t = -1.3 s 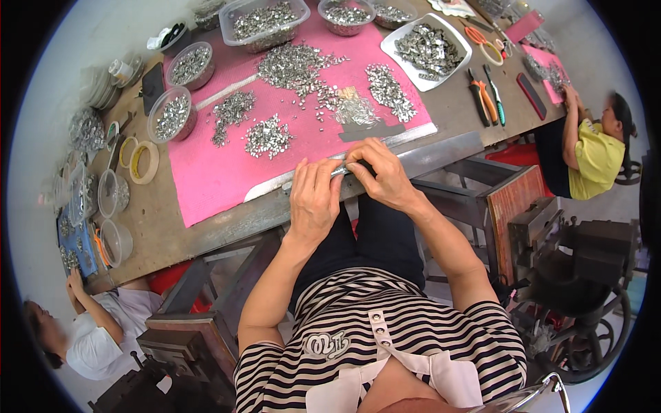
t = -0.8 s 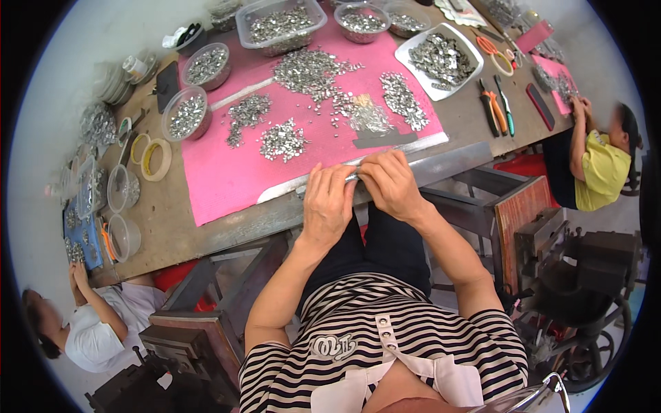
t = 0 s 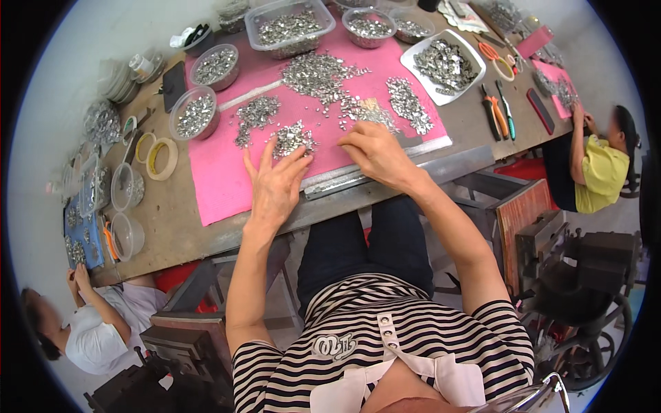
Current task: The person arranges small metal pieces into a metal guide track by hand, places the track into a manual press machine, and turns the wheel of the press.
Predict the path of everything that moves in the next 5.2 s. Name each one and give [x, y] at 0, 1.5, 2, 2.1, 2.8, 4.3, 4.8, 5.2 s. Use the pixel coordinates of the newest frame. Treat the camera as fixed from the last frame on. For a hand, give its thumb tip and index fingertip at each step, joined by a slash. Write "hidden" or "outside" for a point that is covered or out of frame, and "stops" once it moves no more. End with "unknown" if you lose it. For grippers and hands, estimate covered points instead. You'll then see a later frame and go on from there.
left hand: [301, 170]/[307, 157] [324, 163]/[326, 159] [323, 162]/[323, 157] [315, 163]/[315, 160] [310, 175]/[309, 171] [278, 154]/[263, 134] [248, 127]/[247, 120] [245, 127]/[243, 123]
right hand: [346, 145]/[342, 141] [336, 185]/[339, 181] [332, 186]/[334, 182] [333, 191]/[334, 186] [322, 127]/[326, 123] [344, 178]/[348, 174] [336, 185]/[340, 181] [331, 150]/[331, 147]

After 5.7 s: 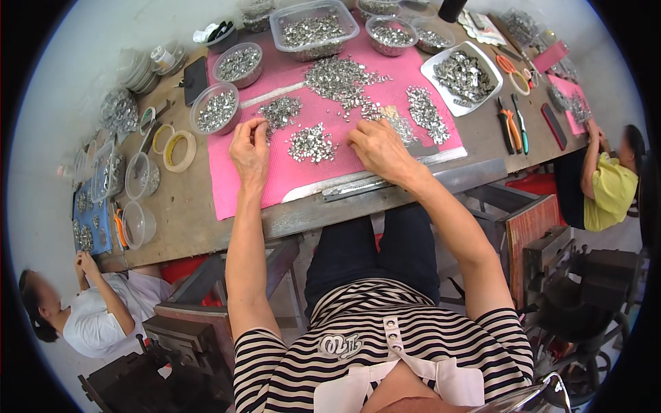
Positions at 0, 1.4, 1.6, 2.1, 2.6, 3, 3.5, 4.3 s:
left hand: [263, 124]/[263, 120] [339, 166]/[336, 162] [338, 167]/[339, 163] [327, 166]/[327, 160] [342, 184]/[340, 180] [348, 188]/[346, 184] stops
right hand: [355, 144]/[351, 143] [364, 154]/[365, 150] [359, 156]/[359, 153] [367, 154]/[370, 151] [365, 165]/[370, 162] [369, 168]/[375, 166] [369, 173]/[374, 171] [366, 181]/[368, 177]

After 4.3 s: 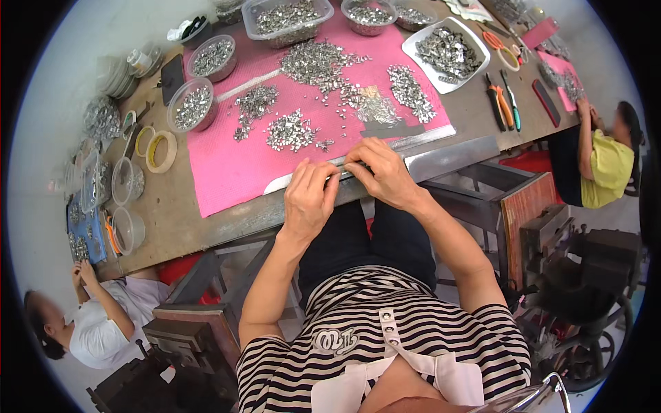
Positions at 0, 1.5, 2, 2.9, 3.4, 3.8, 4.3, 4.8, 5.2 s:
metal guide track: [344, 171] [339, 174] [337, 174] [353, 168] [357, 168] [357, 169] [348, 172] stops
left hand: [334, 173]/[331, 169] [326, 149]/[323, 141] [313, 147]/[309, 145] [339, 169]/[338, 165] [345, 172]/[343, 168] [344, 173]/[342, 165] [329, 147]/[327, 144] [305, 153]/[303, 151] [308, 156]/[307, 154]
right hand: [350, 166]/[353, 161] [345, 175]/[344, 168] [349, 174]/[343, 168] [344, 139]/[344, 134] [344, 138]/[346, 134] [352, 138]/[355, 134] [356, 168]/[360, 163] stops

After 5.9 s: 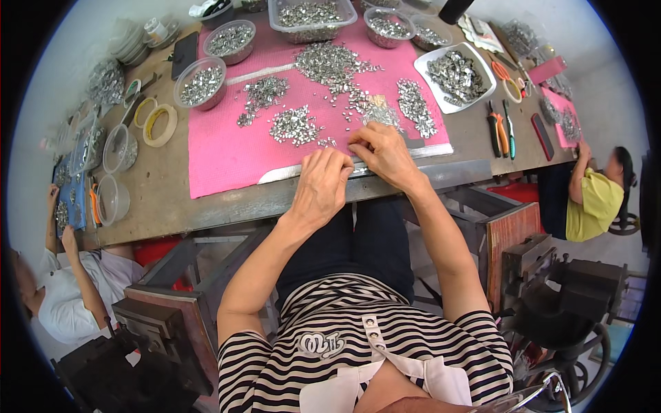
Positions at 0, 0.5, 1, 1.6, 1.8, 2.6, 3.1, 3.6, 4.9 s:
metal guide track: [352, 170] [356, 171] [351, 173] [346, 169] [354, 168] [466, 209] [522, 262] [526, 263] [527, 266]
large press handwheel: [558, 358] [558, 358] [558, 358] [558, 358] [558, 358] [558, 358] [558, 358] [558, 358] [558, 372]
left hand: [347, 169]/[346, 166] [351, 172]/[350, 168] [345, 181]/[348, 159] [343, 178]/[344, 155] [330, 184]/[321, 156] [434, 190]/[441, 177] [527, 238]/[534, 235] [526, 262]/[534, 245] [513, 287]/[536, 256]
right hand: [351, 147]/[355, 141] [351, 146]/[352, 137] [362, 157]/[365, 151] [359, 171]/[359, 163] [375, 181]/[375, 149] [476, 251]/[493, 231] [503, 281]/[515, 292] [524, 394]/[524, 406] [569, 395]/[566, 400]

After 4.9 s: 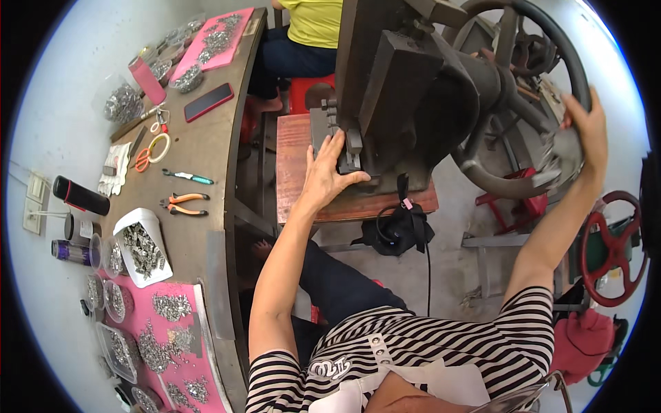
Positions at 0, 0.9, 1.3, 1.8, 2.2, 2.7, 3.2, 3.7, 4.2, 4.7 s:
metal guide track: [346, 153] [349, 150] [363, 151] [268, 246] [230, 358] [231, 357] [221, 357] [223, 361] [224, 364] [231, 362]
large press handwheel: [516, 91] [520, 91] [511, 95] [500, 108] stops
flat metal cover strip: hidden hidden hidden hidden hidden [228, 357] [214, 359] [226, 387] [238, 411] outside
linked metal band: hidden hidden hidden hidden hidden hidden hidden [221, 362] [222, 364] [201, 353]
left hand: [369, 181]/[338, 133] [332, 150]/[333, 118] [354, 158]/[348, 134] [272, 259]/[257, 251] [240, 366]/[226, 368] [240, 363]/[223, 363] [225, 366]/[211, 366] [238, 385]/[226, 388] [238, 395]/[238, 390] [245, 382]/[229, 387]
right hand: [562, 91]/[567, 92] [583, 50]/[591, 40] [585, 71]/[582, 58] [509, 407]/[464, 391] unknown

